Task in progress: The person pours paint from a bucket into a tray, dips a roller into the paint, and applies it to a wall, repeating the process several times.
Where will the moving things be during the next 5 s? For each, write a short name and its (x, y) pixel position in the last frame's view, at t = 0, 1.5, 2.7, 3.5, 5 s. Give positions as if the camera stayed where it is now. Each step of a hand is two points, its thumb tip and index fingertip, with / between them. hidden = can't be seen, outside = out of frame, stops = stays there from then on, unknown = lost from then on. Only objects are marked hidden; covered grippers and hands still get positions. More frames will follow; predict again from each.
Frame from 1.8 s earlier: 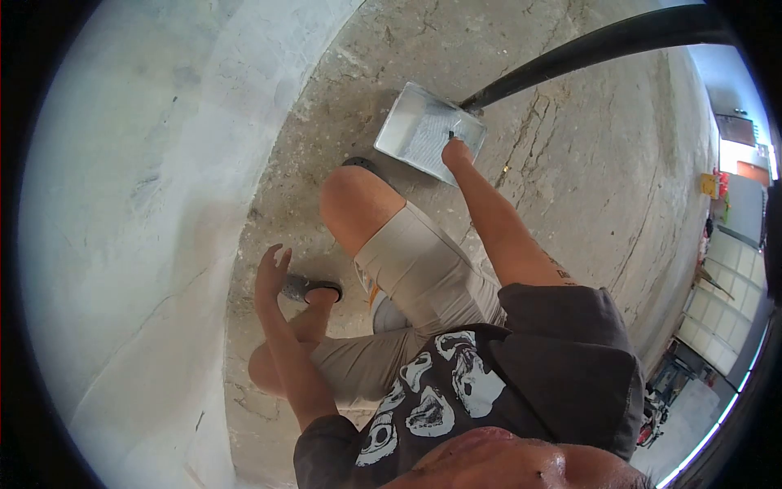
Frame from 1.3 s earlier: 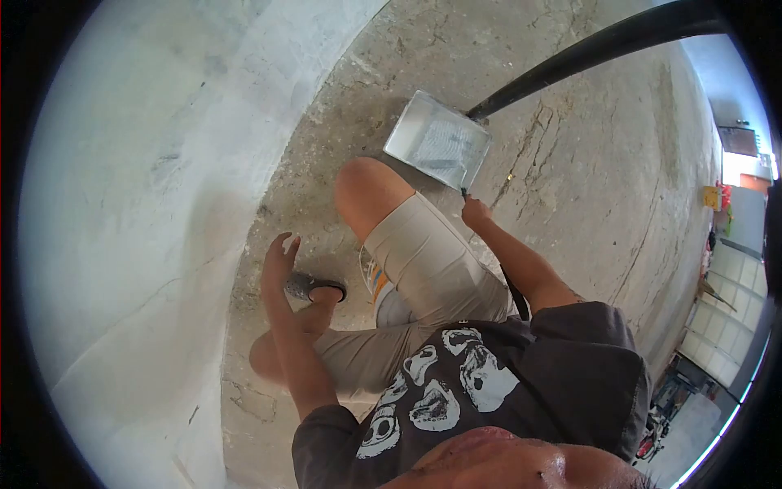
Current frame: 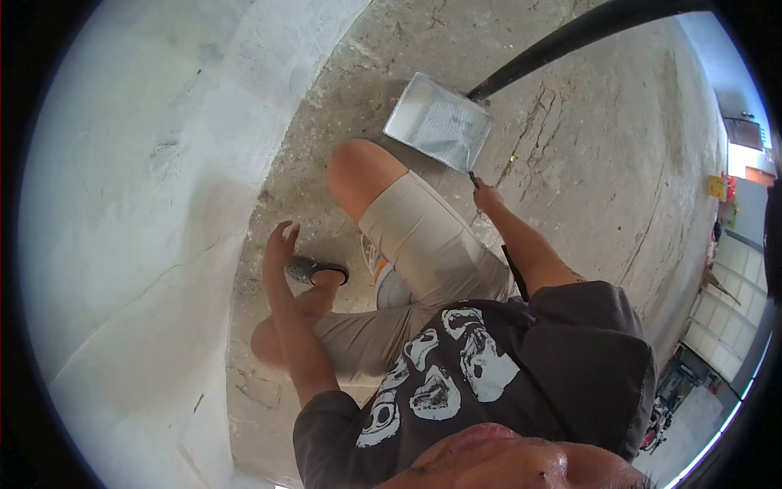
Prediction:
small paint roller with black handle: (468, 155) (429, 108) (463, 138) (466, 162) (459, 150)
right hand: (475, 190)/(478, 177) (446, 129)/(445, 122) (466, 169)/(468, 163) (478, 188)/(477, 182) (471, 179)/(471, 172)

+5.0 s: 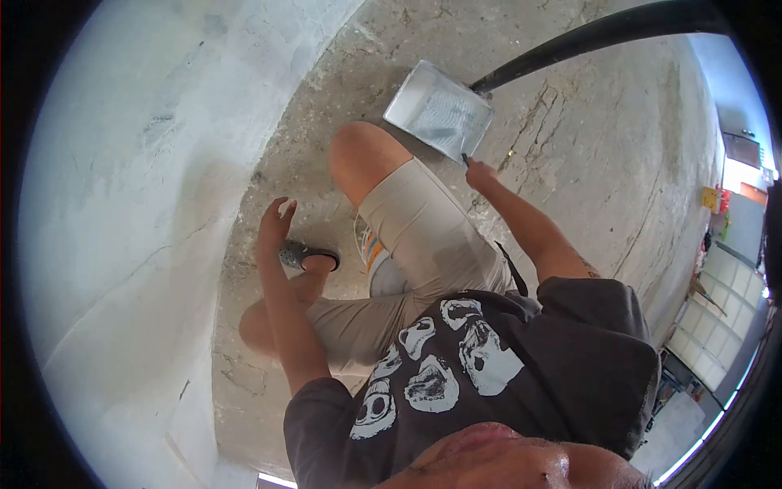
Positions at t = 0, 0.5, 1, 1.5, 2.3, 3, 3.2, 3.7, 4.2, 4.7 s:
small paint roller with black handle: (459, 141) (457, 136) (446, 123) (458, 126) (451, 97) (454, 123) (432, 107) (417, 100) (446, 107) (464, 147)
right hand: (470, 170)/(470, 163) (461, 157)/(463, 157) (466, 136)/(465, 133) (462, 149)/(464, 149) (452, 115)/(455, 118) (468, 149)/(473, 140) (463, 123)/(466, 114) (447, 111)/(448, 107) (467, 131)/(474, 126) (468, 178)/(471, 175)

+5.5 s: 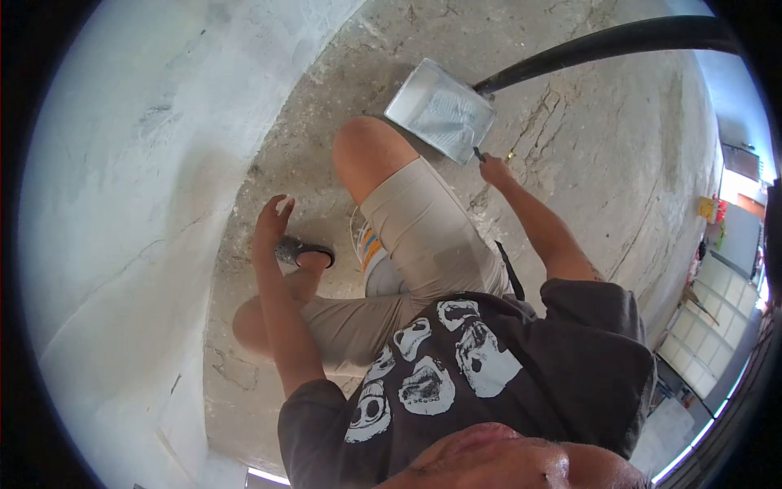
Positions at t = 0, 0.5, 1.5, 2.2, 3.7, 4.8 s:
small paint roller with black handle: (469, 134) (479, 140) (402, 73) (123, 189) (135, 225) (77, 192)
left hand: (293, 201)/(283, 197) (294, 205)/(284, 202) (289, 202)/(279, 196) (261, 246)/(255, 236) (284, 237)/(273, 230) (278, 235)/(268, 228)
right hand: (481, 162)/(483, 158) (495, 172)/(498, 165) (435, 107)/(430, 108) (205, 239)/(218, 221) (189, 265)/(205, 258) (144, 238)/(163, 226)

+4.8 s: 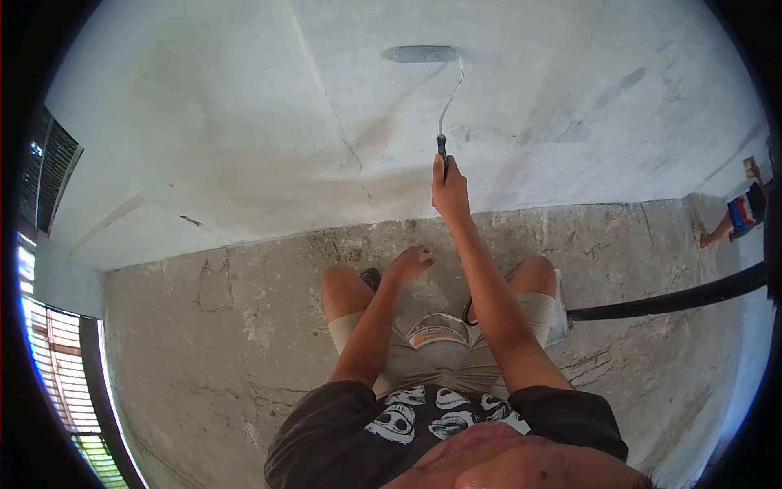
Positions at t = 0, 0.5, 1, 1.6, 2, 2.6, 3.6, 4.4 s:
small paint roller with black handle: (450, 100) (442, 162) (416, 59) (402, 116) (390, 114) (376, 109) (420, 173) (430, 173)
left hand: (436, 260)/(426, 252) (434, 262)/(425, 253) (434, 263)/(425, 254) (436, 265)/(426, 256) (432, 265)/(424, 254) (435, 265)/(434, 255) (436, 278)/(426, 271) (440, 274)/(430, 266)
right hand: (436, 162)/(439, 173) (435, 210)/(439, 222) (405, 126)/(413, 136) (410, 171)/(420, 174) (395, 170)/(406, 174) (373, 163)/(382, 166) (424, 219)/(433, 222) (438, 215)/(448, 223)

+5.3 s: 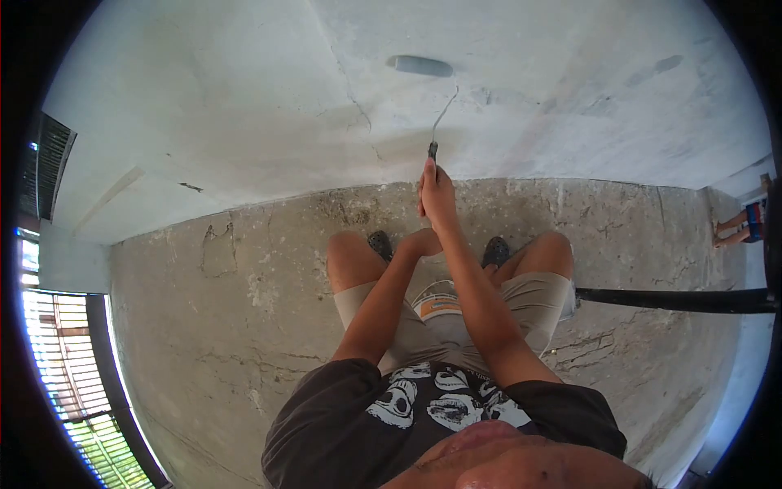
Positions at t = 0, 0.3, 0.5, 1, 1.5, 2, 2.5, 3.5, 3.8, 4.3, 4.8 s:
small paint roller with black handle: (445, 110) (440, 144) (439, 142) (435, 147) (432, 146) (428, 147) (423, 155) (415, 126) (409, 136) (410, 128) (414, 120)
right hand: (428, 163)/(420, 183) (433, 185)/(435, 201) (432, 182)/(428, 197) (431, 174)/(426, 181) (429, 176)/(426, 183) (424, 182)/(421, 189) (420, 178)/(419, 185) (417, 162)/(415, 171) (401, 178)/(398, 180) (409, 161)/(405, 169) (417, 154)/(408, 164)

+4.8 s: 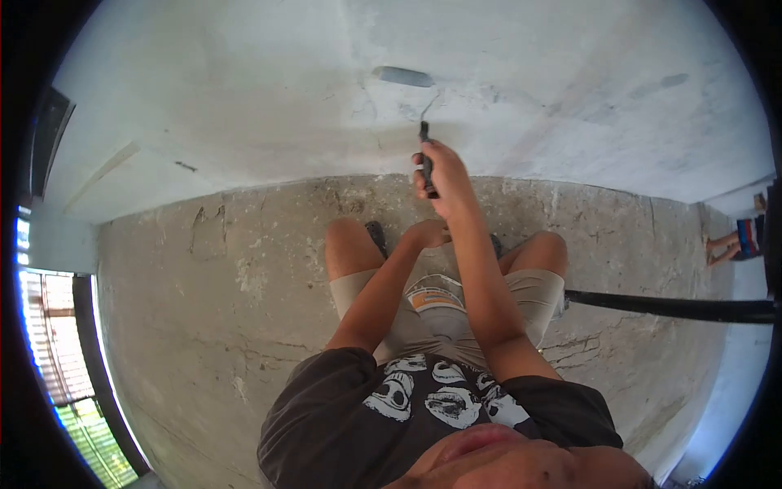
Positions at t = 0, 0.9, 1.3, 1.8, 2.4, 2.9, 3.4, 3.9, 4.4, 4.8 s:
small paint roller with black handle: (426, 110) (590, 169) (578, 166) (487, 150) (464, 139) (451, 148) (442, 156) (433, 145) (418, 142) (413, 141)
left hand: (447, 238)/(447, 232) (460, 219)/(456, 206) (459, 199)/(449, 180) (422, 172)/(405, 158) (412, 172)/(404, 162) (403, 169)/(397, 159) (397, 166)/(394, 157) (400, 166)/(392, 158) (387, 164)/(381, 154) (367, 164)/(369, 150)
right hand: (427, 144)/(417, 153) (568, 203)/(557, 205) (554, 194)/(545, 198) (479, 192)/(484, 196) (460, 166)/(455, 175) (444, 168)/(439, 173) (436, 171)/(432, 180) (428, 169)/(424, 177) (409, 167)/(405, 176) (405, 166)/(402, 173)

